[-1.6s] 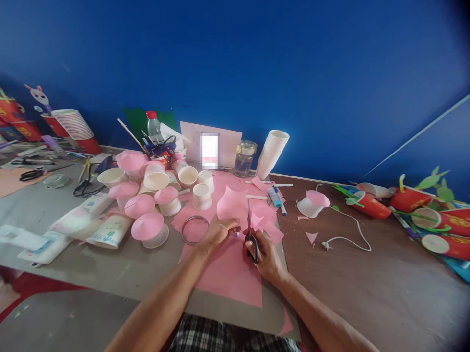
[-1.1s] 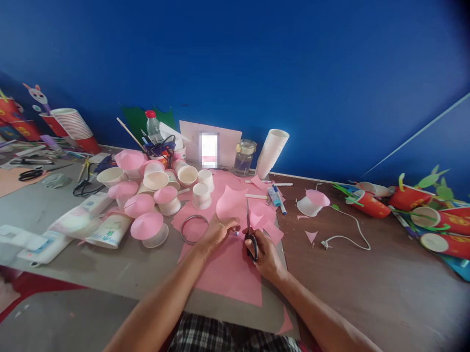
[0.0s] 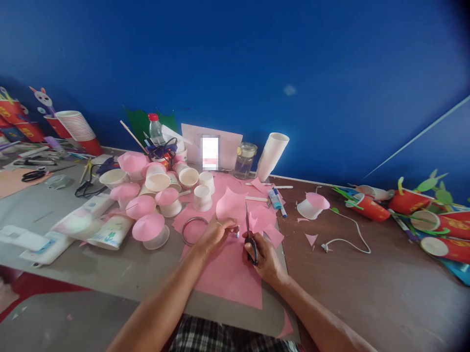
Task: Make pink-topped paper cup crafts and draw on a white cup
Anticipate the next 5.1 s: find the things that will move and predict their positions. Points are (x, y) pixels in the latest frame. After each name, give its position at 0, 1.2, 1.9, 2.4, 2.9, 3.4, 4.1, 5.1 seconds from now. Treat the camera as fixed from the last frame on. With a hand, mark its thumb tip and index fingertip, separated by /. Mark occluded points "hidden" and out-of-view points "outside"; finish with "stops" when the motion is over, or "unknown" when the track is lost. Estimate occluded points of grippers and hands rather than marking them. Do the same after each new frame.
black-handled scissors: (250, 238) (278, 222) (268, 229) (256, 235) stops
pink paper cutout: (231, 207) (248, 226) (235, 210) stops
left hand: (238, 222)/(229, 225) (247, 235)/(249, 226) (243, 217)/(239, 219) (242, 217)/(240, 225) (243, 219)/(241, 224) (244, 219)/(240, 227) (242, 218)/(238, 226) (241, 218)/(237, 224)
right hand: (245, 242)/(243, 240) (268, 222)/(274, 215) (261, 230)/(259, 222) (249, 235)/(247, 230) (248, 235)/(246, 231) (248, 234)/(245, 232) stops

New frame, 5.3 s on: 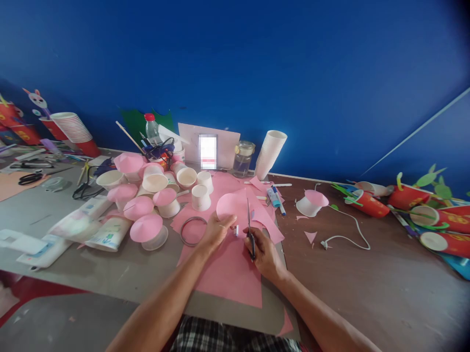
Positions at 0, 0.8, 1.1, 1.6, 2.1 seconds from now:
left hand: (239, 216)/(232, 225) (236, 214)/(231, 221) (237, 213)/(228, 223) (234, 212)/(228, 220) (233, 212)/(229, 215)

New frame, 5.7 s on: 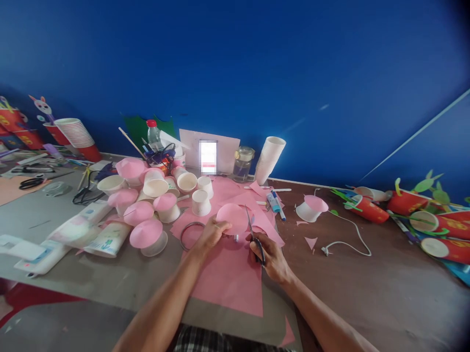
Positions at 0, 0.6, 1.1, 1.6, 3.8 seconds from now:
left hand: (231, 224)/(225, 225) (239, 222)/(240, 218) (239, 222)/(236, 227) (239, 221)/(235, 225) (231, 220)/(224, 220)

